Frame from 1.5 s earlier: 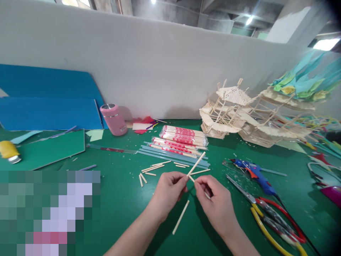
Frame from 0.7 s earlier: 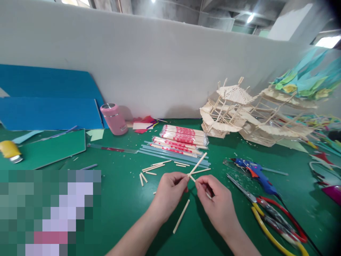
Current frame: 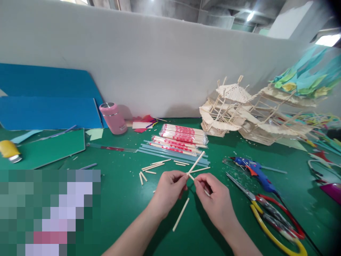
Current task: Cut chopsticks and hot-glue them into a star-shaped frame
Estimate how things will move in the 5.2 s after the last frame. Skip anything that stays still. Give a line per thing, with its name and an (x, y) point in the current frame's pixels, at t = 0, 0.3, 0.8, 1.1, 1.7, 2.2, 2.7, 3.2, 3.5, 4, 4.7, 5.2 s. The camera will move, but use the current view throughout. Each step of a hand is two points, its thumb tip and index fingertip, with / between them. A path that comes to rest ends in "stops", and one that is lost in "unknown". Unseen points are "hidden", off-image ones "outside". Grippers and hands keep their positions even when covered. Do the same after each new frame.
T-shaped glued chopstick frame: (189, 174) (188, 174) (188, 174) (187, 180) (178, 198) (177, 200) (176, 200) (176, 200) (176, 200) (176, 201) (177, 201) (180, 206)
short cut chopstick piece: (181, 215) (181, 215) (181, 215) (181, 215) (181, 215) (181, 215) (181, 214) (202, 195) (202, 198) (202, 195) (201, 199) (202, 198)
left hand: (190, 174)/(192, 184) (190, 175)/(192, 184) (190, 175)/(191, 184) (189, 180)/(190, 190) (177, 205)/(178, 213) (177, 206)/(179, 206) (174, 206)/(176, 209) (173, 205)/(176, 210) (173, 208)/(176, 213) (173, 205)/(174, 212) (174, 205)/(175, 212) (159, 194)/(163, 196)
right hand: (196, 182)/(195, 186) (196, 182)/(194, 185) (197, 182)/(194, 185) (197, 187)/(193, 186) (188, 203)/(185, 206) (188, 204)/(185, 207) (190, 202)/(189, 207) (211, 188)/(209, 193) (212, 194)/(214, 199) (210, 195)/(209, 199) (211, 199)/(210, 204) (210, 204)/(201, 191)

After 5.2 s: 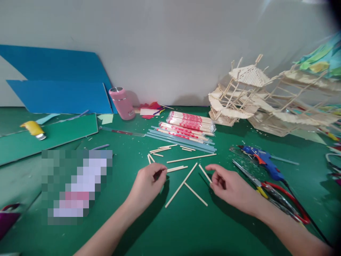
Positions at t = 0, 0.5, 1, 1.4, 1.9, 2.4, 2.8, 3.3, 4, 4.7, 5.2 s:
short cut chopstick piece: (207, 176) (182, 193) (175, 193) (179, 188) (181, 187) (181, 187) (181, 187) (179, 191) stops
left hand: (165, 172)/(169, 174) (185, 190)/(189, 200) (178, 191)/(173, 203) (182, 188)/(174, 199) (183, 189)/(176, 195) stops
right hand: (214, 184)/(206, 173) (178, 204)/(179, 171) (197, 177)/(192, 172) (195, 180)/(190, 178) (193, 181)/(188, 179) (192, 183)/(186, 180) (193, 180)/(186, 179) stops

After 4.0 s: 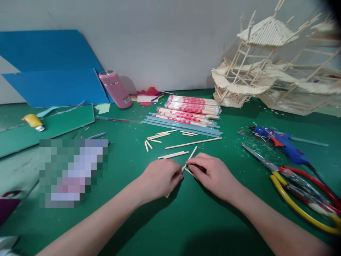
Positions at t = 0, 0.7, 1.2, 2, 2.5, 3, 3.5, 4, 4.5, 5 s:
short cut chopstick piece: (176, 180) (176, 179) (177, 179) (181, 173) (196, 162) (198, 175) (199, 177) (201, 178) (197, 176) (196, 175)
left hand: (182, 175)/(175, 182) (183, 174)/(175, 182) (182, 175)/(175, 182) (187, 163)/(180, 176) (194, 157)/(195, 168) (182, 174)/(185, 169) unknown
right hand: (192, 166)/(185, 167) (191, 165)/(185, 167) (192, 164)/(185, 167) (191, 169)/(190, 166) (198, 165)/(196, 157) (205, 178)/(202, 181) (205, 174)/(196, 178) (205, 173)/(194, 179) (201, 176)/(200, 180) (203, 173)/(200, 180)

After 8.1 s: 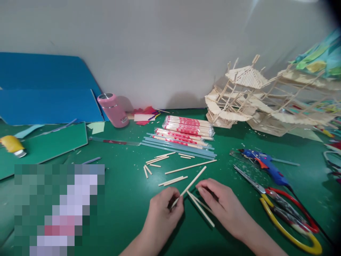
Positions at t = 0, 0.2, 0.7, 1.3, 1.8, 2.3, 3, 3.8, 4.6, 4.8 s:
left hand: (180, 198)/(180, 205) (182, 198)/(183, 204) (190, 195)/(194, 202) (187, 196)/(190, 206) (185, 197)/(186, 209) (185, 197)/(185, 210) (184, 196)/(185, 208) (184, 193)/(185, 203) (184, 196)/(186, 207) (183, 197)/(186, 208)
right hand: (201, 190)/(199, 198) (195, 196)/(194, 207) (197, 195)/(198, 210) (193, 197)/(193, 211) (191, 197)/(190, 210) stops

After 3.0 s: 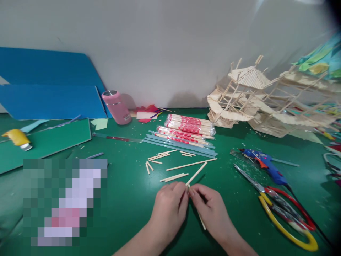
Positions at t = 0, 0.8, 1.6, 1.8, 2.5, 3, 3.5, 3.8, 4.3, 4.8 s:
left hand: (185, 191)/(186, 203) (185, 188)/(186, 198) (185, 191)/(187, 201) (184, 191)/(186, 202) (185, 193)/(185, 205) (186, 193)/(185, 204) (188, 184)/(188, 197) (190, 184)/(190, 200) stops
right hand: (190, 191)/(189, 202) (191, 191)/(189, 202) (191, 192)/(191, 205) (191, 193)/(189, 204) (191, 193)/(189, 203) (190, 193)/(188, 204) (192, 189)/(192, 200) (191, 190)/(193, 204) (189, 193)/(190, 207) (193, 198)/(195, 209)

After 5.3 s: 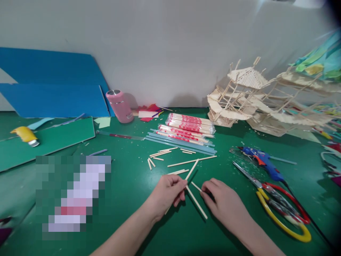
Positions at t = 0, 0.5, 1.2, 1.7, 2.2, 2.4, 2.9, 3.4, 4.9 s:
T-shaped glued chopstick frame: (186, 183) (186, 183) (189, 187) (188, 187) (185, 182) (184, 182) (190, 192) (185, 190) (185, 190)
short cut chopstick piece: (202, 192) (206, 187) (202, 187) (202, 187) (199, 181) (199, 181) (205, 197) (203, 195) (198, 195)
left hand: (190, 180)/(186, 191) (190, 180)/(186, 193) (193, 185)/(189, 198) (193, 186)/(190, 197) (188, 181)/(188, 189) (188, 182)/(187, 190) (195, 193)/(192, 206) (179, 201)/(181, 198) (183, 198)/(185, 202)
right hand: (205, 191)/(204, 195) (208, 188)/(206, 191) (207, 187)/(200, 189) (205, 188)/(198, 189) (206, 185)/(201, 171) (212, 184)/(208, 169) (206, 197)/(201, 197) (205, 199)/(199, 192) (193, 201)/(195, 210)

